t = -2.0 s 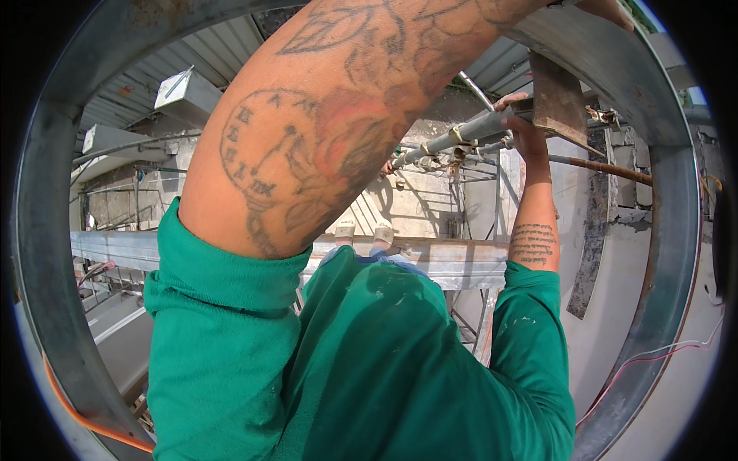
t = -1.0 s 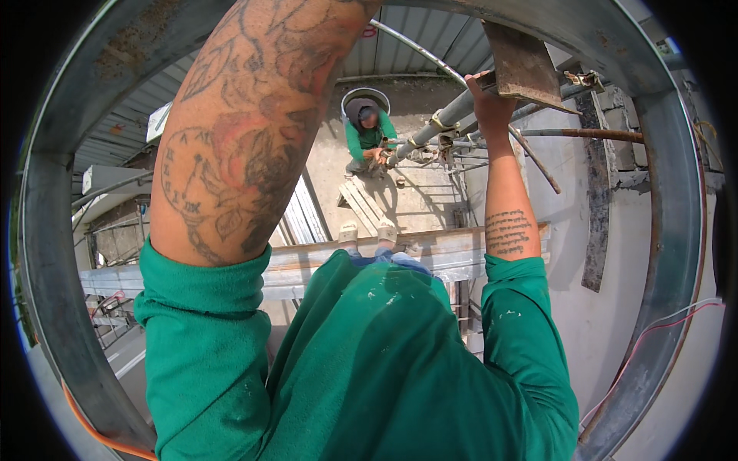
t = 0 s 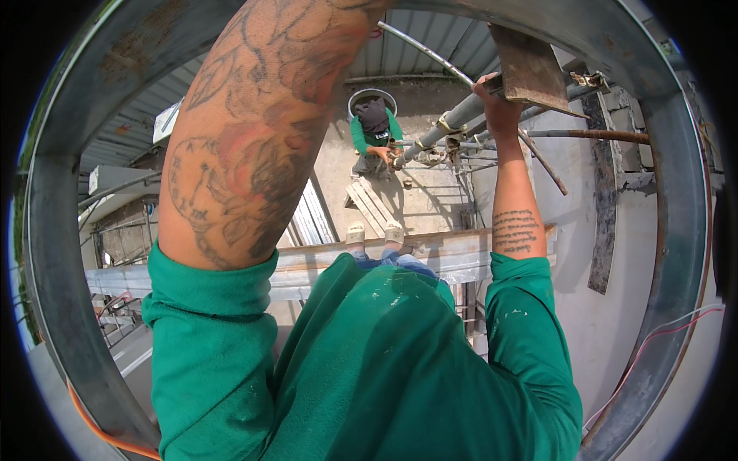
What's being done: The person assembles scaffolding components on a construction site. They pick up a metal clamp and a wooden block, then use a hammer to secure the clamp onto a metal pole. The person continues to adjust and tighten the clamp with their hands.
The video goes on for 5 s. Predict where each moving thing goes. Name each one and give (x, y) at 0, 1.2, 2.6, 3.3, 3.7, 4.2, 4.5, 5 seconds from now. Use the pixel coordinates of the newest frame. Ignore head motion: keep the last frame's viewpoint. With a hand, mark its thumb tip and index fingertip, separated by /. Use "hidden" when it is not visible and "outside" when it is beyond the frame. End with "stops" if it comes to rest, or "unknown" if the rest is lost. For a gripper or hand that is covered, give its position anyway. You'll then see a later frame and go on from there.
steel shoring pole with rusty head plate: (466, 111) (423, 118) (516, 43) (442, 82) (439, 83) (437, 84) (448, 88) (439, 84)
left hand: outside outside (524, 2)/outside (503, 21)/outside (504, 27)/outside (513, 32)/outside (518, 40)/outside unknown
right hand: (475, 86)/(481, 85) (419, 87)/(430, 73) (443, 46)/(448, 41) (441, 52)/(452, 43) (438, 51)/(448, 43) (437, 51)/(445, 46) (450, 57)/(457, 52) (441, 52)/(448, 47)

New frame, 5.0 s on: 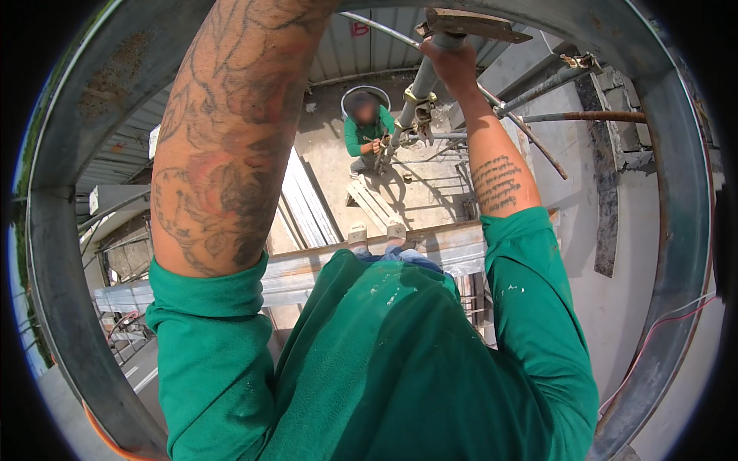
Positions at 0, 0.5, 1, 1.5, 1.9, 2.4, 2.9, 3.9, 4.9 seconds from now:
steel shoring pole with rusty head plate: (426, 77) (426, 76) (426, 79) (430, 79) (430, 74) (453, 61) (444, 50) (444, 50) (437, 70)
right hand: (424, 45)/(431, 39) (419, 43)/(427, 32) (415, 48)/(424, 32) (418, 51)/(427, 38) (419, 42)/(435, 26) (480, 40)/(487, 11) (465, 47)/(500, 38) (454, 56)/(480, 44) (417, 43)/(441, 35)

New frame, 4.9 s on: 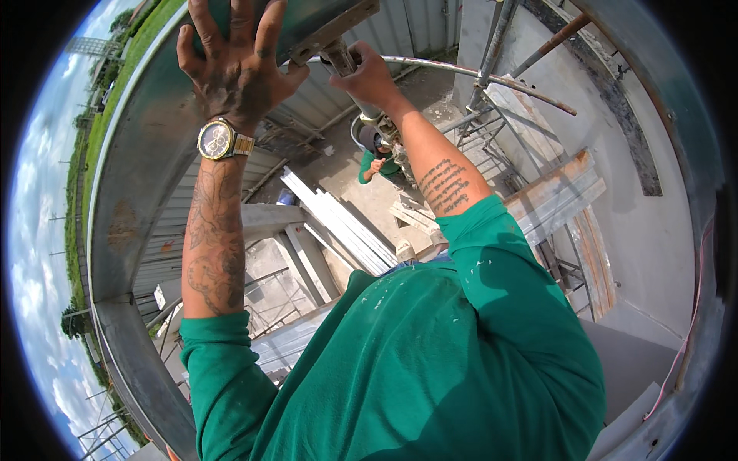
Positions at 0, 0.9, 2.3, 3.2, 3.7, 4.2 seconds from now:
steel shoring pole with rusty head plate: (359, 92) (358, 85) (360, 73) (359, 81) (356, 79) (352, 80)
left hand: (289, 54)/(276, 1) (300, 64)/outside (278, 62)/outside (283, 60)/outside stops
right hand: (330, 79)/(347, 58) (338, 73)/(318, 46) (359, 38)/(321, 52) (331, 72)/(308, 37) (337, 30)/(307, 36) (335, 32)/(315, 25)

